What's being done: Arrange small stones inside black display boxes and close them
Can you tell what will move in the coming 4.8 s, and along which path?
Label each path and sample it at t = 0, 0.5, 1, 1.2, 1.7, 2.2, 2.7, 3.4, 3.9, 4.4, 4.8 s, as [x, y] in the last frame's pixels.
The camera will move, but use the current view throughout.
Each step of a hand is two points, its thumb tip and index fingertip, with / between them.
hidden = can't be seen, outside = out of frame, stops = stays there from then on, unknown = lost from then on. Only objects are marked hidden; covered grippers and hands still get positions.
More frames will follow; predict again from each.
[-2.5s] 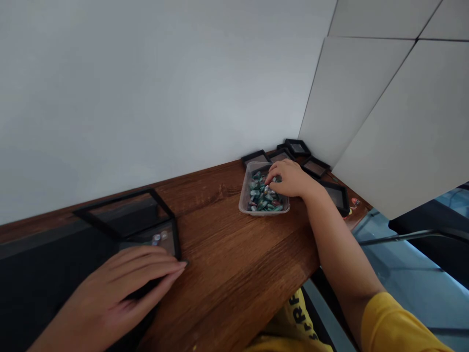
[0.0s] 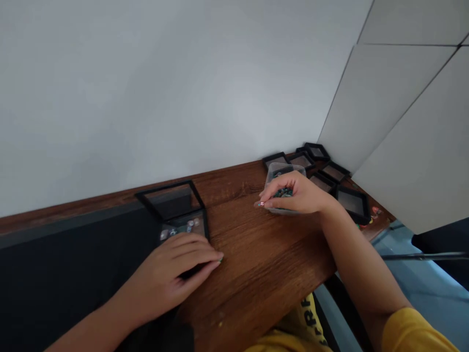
small pink stone: [259, 204] [221, 243] [211, 252] [210, 254] [211, 258] hidden hidden hidden hidden hidden hidden
left hand: [213, 253]/[224, 256] [216, 260]/[220, 246] [210, 251]/[211, 253] [210, 252]/[210, 256] [208, 255]/[210, 258] [211, 255]/[220, 243] [219, 264]/[224, 242] [214, 293]/[213, 259] [173, 265]/[167, 255] [175, 260]/[169, 251] [173, 260]/[168, 248]
right hand: [263, 207]/[262, 206] [226, 244]/[224, 247] [210, 266]/[211, 248] [207, 271]/[214, 251] [204, 281]/[218, 266] [204, 279]/[218, 270] [205, 261]/[210, 281] [208, 277]/[195, 286] [211, 281]/[206, 271] [214, 282]/[209, 269] [215, 283]/[210, 269]

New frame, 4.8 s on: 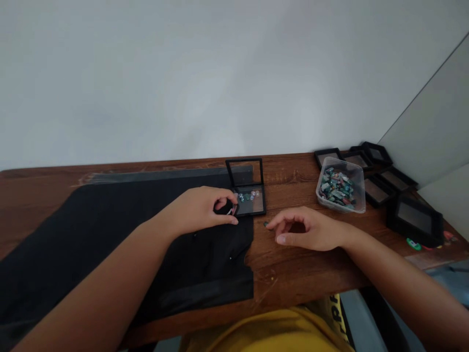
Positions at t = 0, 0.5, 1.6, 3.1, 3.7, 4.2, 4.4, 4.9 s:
dark green oval stone: [266, 224] [266, 224] [266, 224] [266, 224] [260, 243] [261, 242] [263, 242] [265, 237]
left hand: [235, 218]/[232, 208] [235, 213]/[235, 205] [272, 235]/[269, 236] [258, 244]/[252, 246] [249, 243]/[244, 245] [256, 245]/[258, 234] [258, 244]/[262, 235] [263, 240]/[258, 241]
right hand: [272, 244]/[265, 233] [273, 247]/[265, 235] [274, 229]/[269, 225] [269, 247]/[266, 234] [271, 241]/[265, 240] [269, 238]/[267, 237] stops

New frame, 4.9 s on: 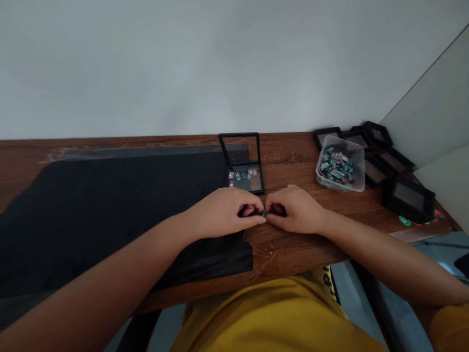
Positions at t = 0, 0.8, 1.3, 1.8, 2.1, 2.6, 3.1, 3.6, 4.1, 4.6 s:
dark green oval stone: [264, 214] [267, 213] [270, 212] [272, 208] [273, 212] [273, 212] [277, 215] [279, 215] [275, 210] [275, 211]
left hand: [262, 219]/[256, 219] [265, 214]/[253, 222] [268, 211]/[264, 214] [267, 206]/[274, 204] [270, 211]/[278, 211] [271, 211]/[278, 212] [274, 215]/[279, 217] [276, 215]/[281, 215] [275, 211]/[281, 206] [274, 212]/[276, 210]
right hand: [265, 218]/[270, 216] [265, 214]/[271, 213] [265, 215]/[273, 215] [266, 210]/[271, 214] [267, 212]/[273, 217] [268, 213]/[276, 220] [268, 217]/[280, 222] [270, 218]/[285, 221] [270, 213]/[284, 219] [266, 216]/[282, 217]

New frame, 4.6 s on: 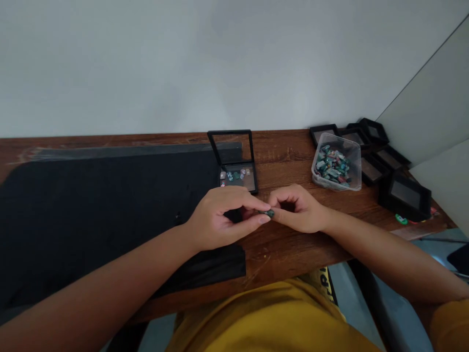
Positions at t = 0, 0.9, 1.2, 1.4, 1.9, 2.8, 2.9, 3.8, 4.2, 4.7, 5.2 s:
left hand: [268, 214]/[269, 212] [269, 216]/[271, 219] [271, 218]/[271, 219] [273, 221]/[274, 218] [270, 214]/[271, 213] [267, 212]/[262, 217] [267, 212]/[263, 215] [266, 208]/[264, 205] [269, 211]/[262, 210] [273, 223]/[259, 213] [271, 229]/[273, 203]
right hand: [259, 219]/[277, 219] [260, 225]/[282, 223] [262, 222]/[283, 223] [264, 224]/[287, 223] [267, 212]/[271, 217] [267, 224]/[269, 214] [268, 224]/[271, 215] [266, 216]/[274, 213] [266, 210]/[279, 207] [264, 207]/[272, 207] [266, 203]/[269, 213]

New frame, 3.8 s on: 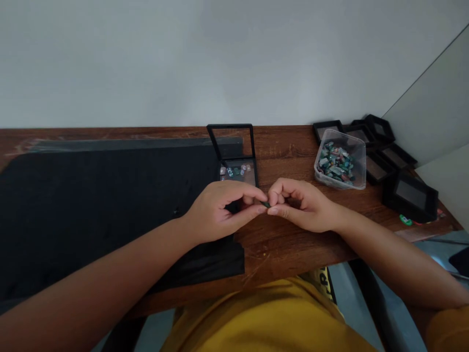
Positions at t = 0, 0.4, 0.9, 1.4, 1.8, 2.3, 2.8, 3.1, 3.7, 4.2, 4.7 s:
dark green oval stone: [266, 204] [266, 205] [266, 207] [266, 211] [266, 208] [266, 210] [254, 203] [226, 176] [233, 185] stops
left hand: [266, 205]/[265, 202] [270, 209]/[262, 208] [274, 221]/[260, 210] [272, 227]/[274, 200] [273, 222]/[274, 203] [273, 227]/[271, 207] [263, 215]/[259, 196] [234, 185]/[225, 171] [239, 192]/[232, 180] [212, 182]/[209, 176] [236, 191]/[235, 185]
right hand: [267, 214]/[275, 210] [267, 207]/[280, 204] [264, 204]/[272, 204] [267, 200]/[269, 210] [269, 199]/[272, 214] [267, 201]/[274, 218] [273, 182]/[268, 210] [283, 169]/[273, 199] [276, 179]/[272, 203] [278, 184]/[275, 201] [275, 187]/[274, 198]

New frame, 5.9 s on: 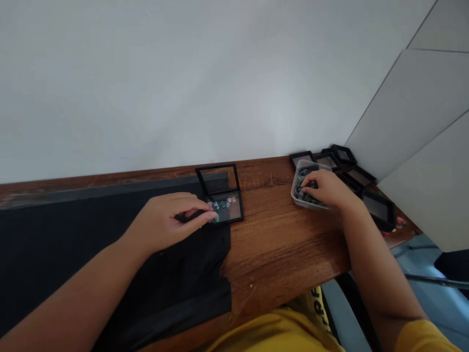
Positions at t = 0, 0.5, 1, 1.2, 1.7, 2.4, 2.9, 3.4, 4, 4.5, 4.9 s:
small teal stone: hidden [304, 173] [208, 199] [216, 205] [212, 202] [225, 205] [228, 204] [229, 209] [227, 214] [225, 214] hidden
left hand: [214, 212]/[213, 213] [209, 202]/[206, 210] [204, 200]/[203, 192] [214, 206]/[219, 198] [207, 198]/[208, 199] [197, 193]/[196, 199] [200, 194]/[198, 202] [202, 196]/[200, 202] [202, 195]/[201, 201] [202, 197]/[202, 204] [207, 202]/[206, 216]
right hand: [303, 189]/[302, 189] [306, 172]/[308, 173] [205, 204]/[217, 199] [211, 206]/[220, 207] [214, 208]/[220, 204] [224, 211]/[220, 203] [227, 208]/[233, 200] [230, 208]/[234, 201] [233, 217]/[231, 211] [226, 209]/[227, 204] [209, 221]/[208, 193]

